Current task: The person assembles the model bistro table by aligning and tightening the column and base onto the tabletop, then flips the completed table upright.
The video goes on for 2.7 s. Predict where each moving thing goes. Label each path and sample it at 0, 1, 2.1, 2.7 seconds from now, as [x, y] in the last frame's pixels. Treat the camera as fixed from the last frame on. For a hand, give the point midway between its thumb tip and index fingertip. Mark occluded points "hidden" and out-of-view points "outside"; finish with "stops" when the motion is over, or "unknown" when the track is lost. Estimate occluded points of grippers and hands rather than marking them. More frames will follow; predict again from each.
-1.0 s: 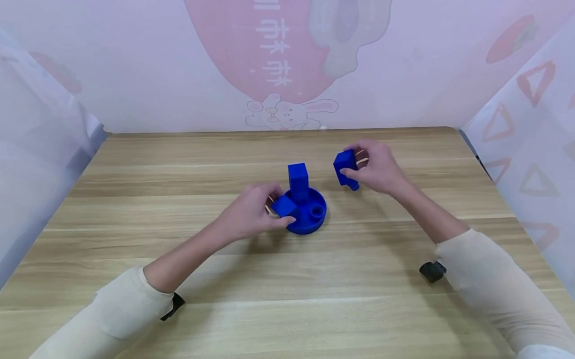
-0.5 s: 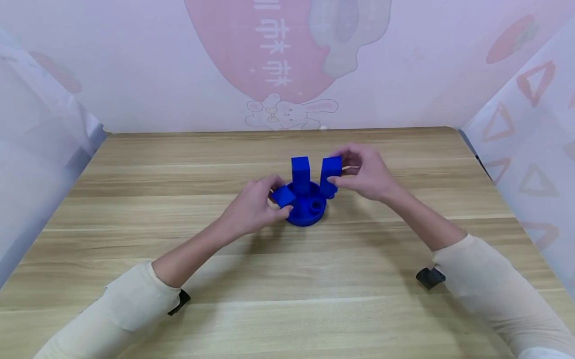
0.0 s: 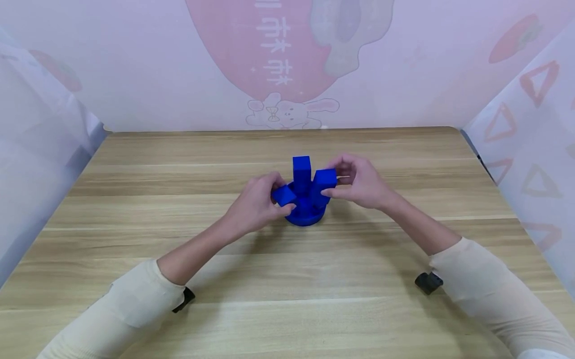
blue square screw-in table leg: [323, 187] [326, 194] [320, 200] [314, 195]
right hand: [314, 183] [310, 195] [305, 201] [304, 198]

